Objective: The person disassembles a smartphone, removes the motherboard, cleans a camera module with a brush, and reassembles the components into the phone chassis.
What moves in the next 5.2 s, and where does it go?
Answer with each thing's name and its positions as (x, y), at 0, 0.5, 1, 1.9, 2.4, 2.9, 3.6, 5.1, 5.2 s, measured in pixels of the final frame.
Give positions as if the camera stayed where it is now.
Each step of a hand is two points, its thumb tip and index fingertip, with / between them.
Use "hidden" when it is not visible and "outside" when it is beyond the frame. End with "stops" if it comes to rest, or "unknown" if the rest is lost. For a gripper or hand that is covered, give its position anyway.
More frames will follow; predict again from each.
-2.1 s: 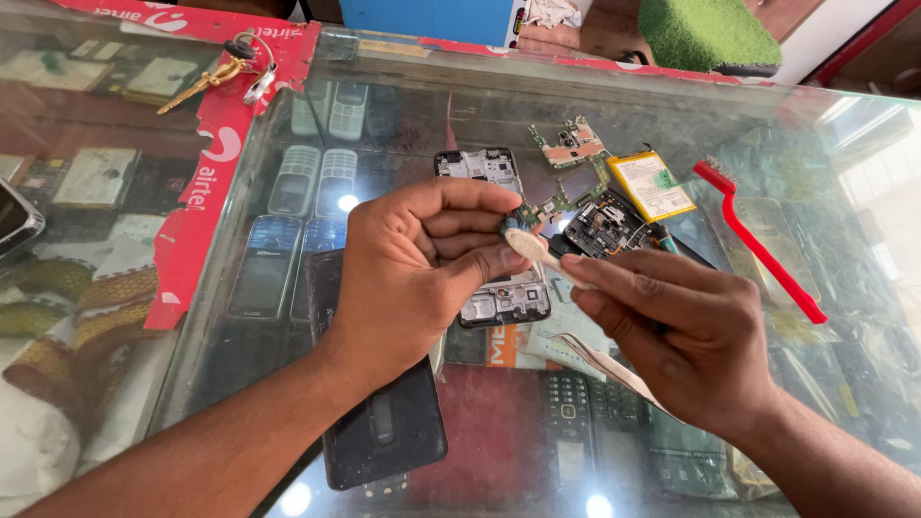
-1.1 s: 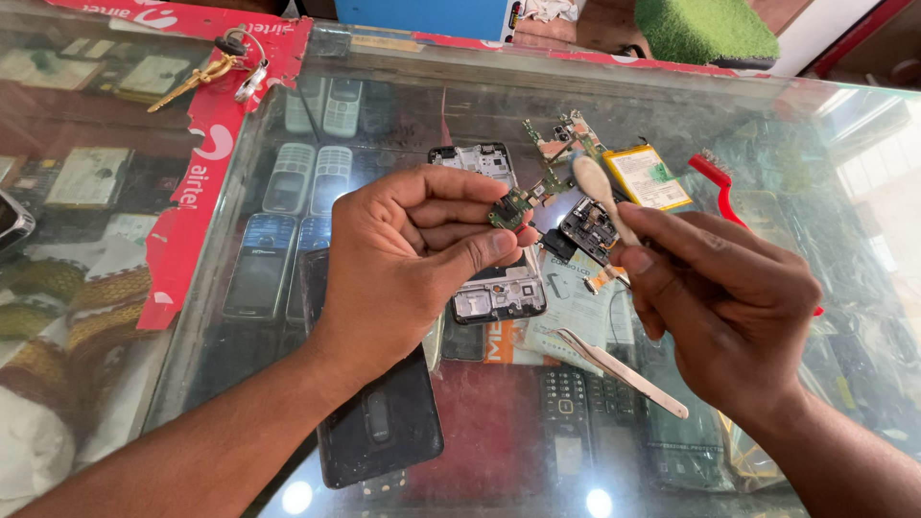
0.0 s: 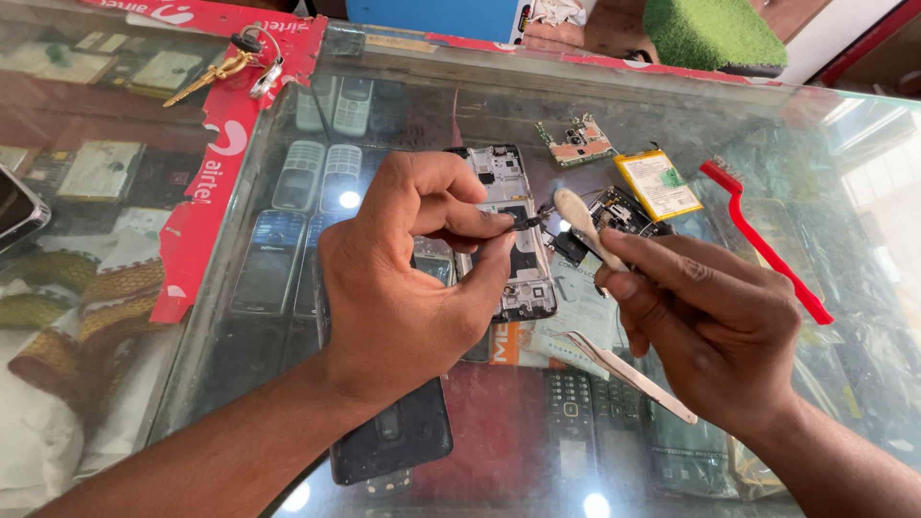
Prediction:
small green circuit board: (532, 220) (538, 208) (573, 236) (522, 181) (520, 178) (520, 187) (545, 224) (532, 252) (536, 255)
white toothbrush: (616, 263) (641, 245) (633, 249) (592, 266) (596, 263) (616, 267) (609, 254) (710, 194) (716, 196)
left hand: (507, 231)/(466, 199) (501, 230)/(483, 167) (520, 254)/(535, 236) (507, 229)/(511, 211) (506, 226)/(504, 206) (502, 226)/(503, 207) (519, 253)/(519, 231) (497, 266)/(511, 254) (500, 267)/(516, 257)
right hand: (613, 278)/(608, 231) (648, 259)/(637, 211) (639, 271)/(632, 213) (614, 285)/(605, 252) (617, 282)/(610, 248) (633, 277)/(625, 242) (627, 272)/(619, 234) (717, 200)/(720, 172) (725, 202)/(731, 175)

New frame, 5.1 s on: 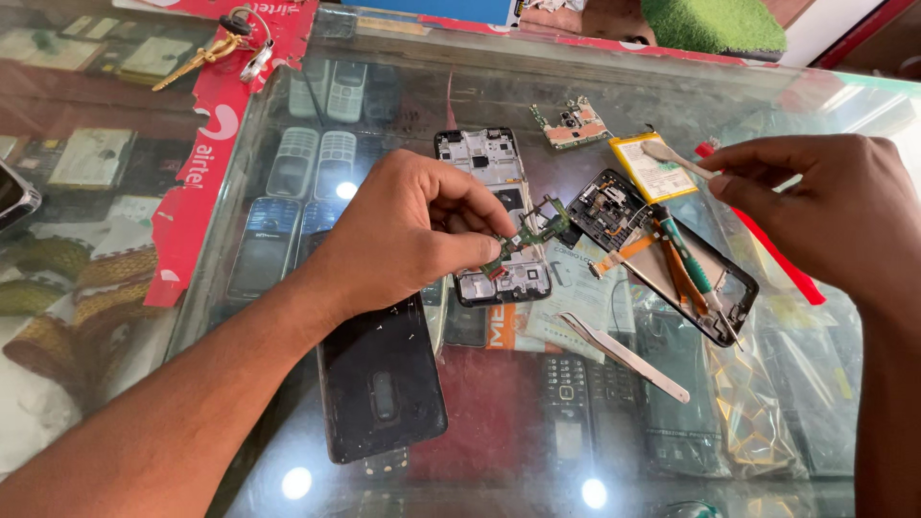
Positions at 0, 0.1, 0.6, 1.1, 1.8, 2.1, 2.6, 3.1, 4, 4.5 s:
small green circuit board: (527, 236) (530, 240) (510, 245) (505, 280) (511, 275) (501, 272) (500, 269) (519, 259) (505, 268) (523, 252)
white toothbrush: (708, 176) (714, 178) (752, 222) (734, 225) stops
left hand: (491, 251)/(505, 239) (493, 252)/(510, 241) (480, 247)/(487, 227) (484, 278)/(491, 261) (483, 285)/(479, 255) (465, 290)/(476, 256) (461, 284)/(479, 254) (478, 253)/(489, 241) (477, 259)/(479, 255) (486, 234)/(497, 234)
right hand: (715, 182)/(719, 154) (723, 184)/(730, 156) (759, 205)/(754, 181) (590, 252)/(583, 215) (557, 289)/(533, 272) (549, 288)/(535, 266) (549, 294)/(538, 265) (565, 258)/(556, 235) (548, 281)/(535, 243) (560, 271)/(567, 240)

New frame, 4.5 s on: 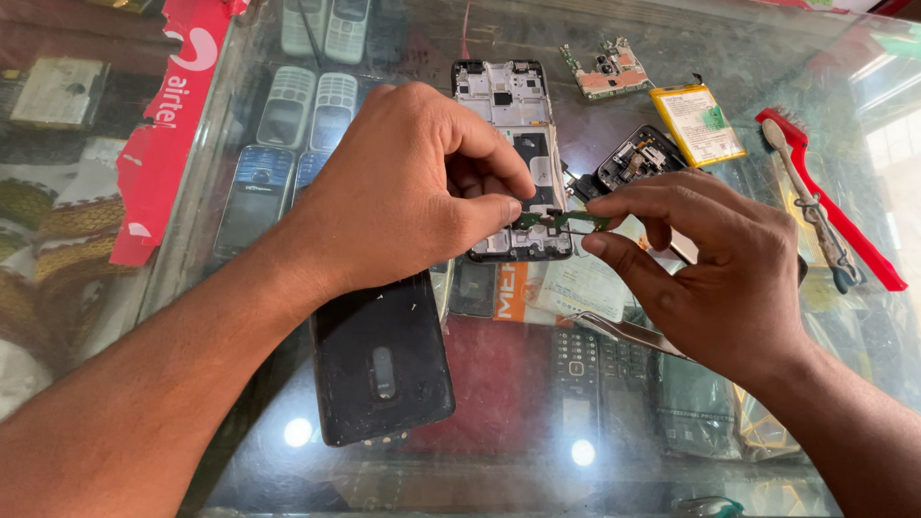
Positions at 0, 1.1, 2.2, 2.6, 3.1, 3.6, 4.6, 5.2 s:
small green circuit board: (551, 220) (546, 226) (582, 251) (569, 224) (526, 233) (518, 238) stops
left hand: (510, 197)/(523, 197) (511, 253)/(516, 215) (567, 266)/(579, 230) (523, 207)/(542, 208) (468, 223)/(501, 217) (466, 253)/(479, 229) (492, 263)/(513, 229) (491, 263)/(516, 231)
right hand: (590, 243)/(601, 208) (611, 223)/(618, 218) (612, 241)/(611, 235) (594, 240)/(606, 195) (569, 259)/(574, 224) (559, 262)/(563, 228) (562, 264)/(561, 238) (570, 263)/(568, 229)

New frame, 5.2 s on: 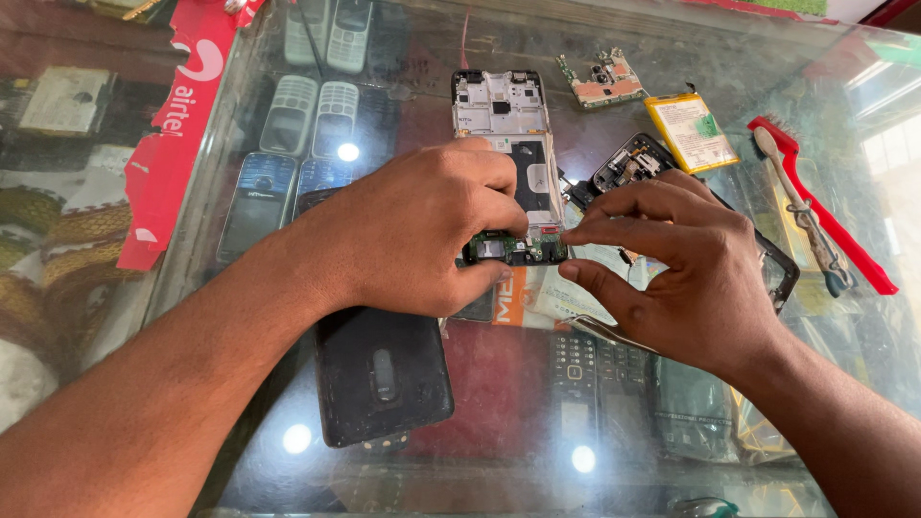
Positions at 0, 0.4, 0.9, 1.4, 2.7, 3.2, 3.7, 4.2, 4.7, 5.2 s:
left hand: (492, 271)/(516, 240) (475, 262)/(512, 251) (468, 263)/(512, 244) (467, 245)/(493, 239) (459, 213)/(488, 227) (461, 228)/(476, 240) (456, 216)/(477, 221) (476, 242)/(489, 239) (477, 247)/(484, 242) (447, 208)/(458, 210)
right hand: (568, 271)/(566, 239) (580, 265)/(563, 251) (572, 268)/(563, 258) (572, 268)/(557, 255) (562, 276)/(551, 256) (571, 272)/(553, 258) (584, 258)/(568, 236) (591, 269)/(571, 250) (585, 276)/(561, 261) (594, 263)/(568, 243)

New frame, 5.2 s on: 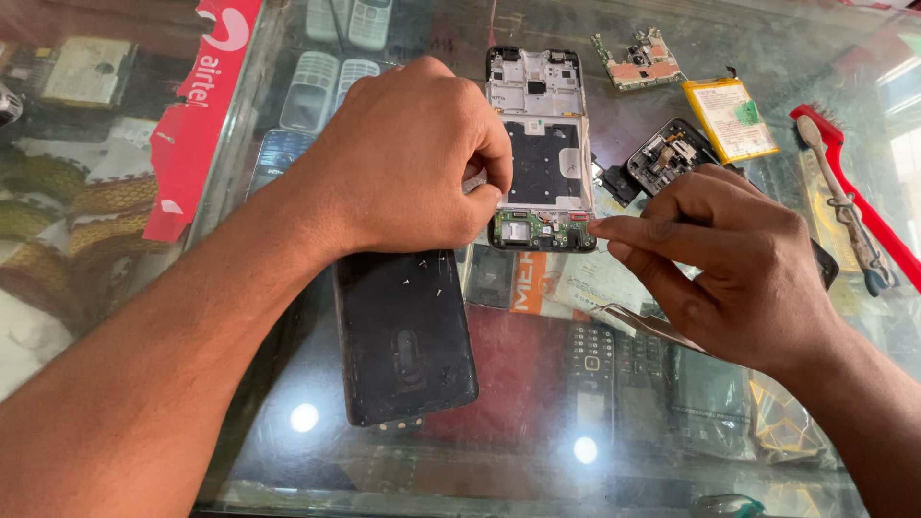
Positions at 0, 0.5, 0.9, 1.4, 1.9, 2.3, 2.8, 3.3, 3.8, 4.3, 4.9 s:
left hand: (470, 188)/(481, 191) (488, 201)/(483, 196) (502, 210)/(485, 203) (504, 216)/(489, 209) (477, 173)/(513, 174) (485, 171)/(511, 173) (491, 210)/(495, 203) (484, 216)/(493, 212) (484, 227)/(484, 215) (469, 202)/(490, 200) (486, 213)/(492, 213)
right hand: (621, 250)/(595, 228) (608, 259)/(582, 241) (611, 260)/(583, 239) (608, 263)/(581, 240) (606, 267)/(582, 242) (609, 265)/(582, 242) stops

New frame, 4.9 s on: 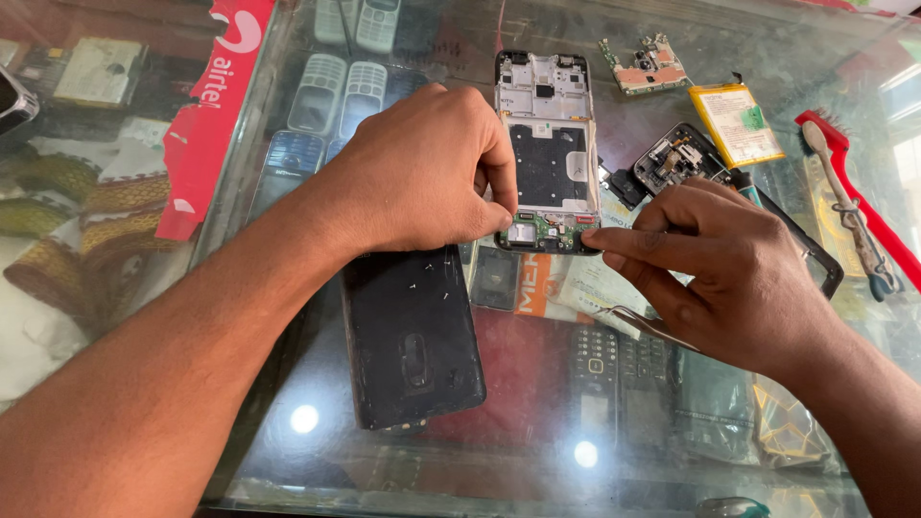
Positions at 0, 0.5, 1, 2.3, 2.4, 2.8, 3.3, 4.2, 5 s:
green-handled screwdriver: (748, 193) (748, 193) (748, 193) (748, 193) (748, 193) (748, 193) (748, 193) (843, 174) (724, 220)
left hand: (491, 215)/(497, 215) (488, 215)/(493, 214) (505, 240)/(512, 210) (481, 226)/(507, 208) (487, 244)/(536, 210) (494, 247)/(524, 216) (493, 247)/(524, 214) (495, 243)/(532, 213) (489, 238)/(524, 215)
right hand: (616, 263)/(588, 241) (615, 265)/(587, 243) (611, 264)/(584, 236) (613, 251)/(594, 226) (609, 253)/(588, 228) (801, 124)/(806, 108) (870, 148)/(881, 134) (809, 169)/(831, 132) (719, 230)/(800, 166)

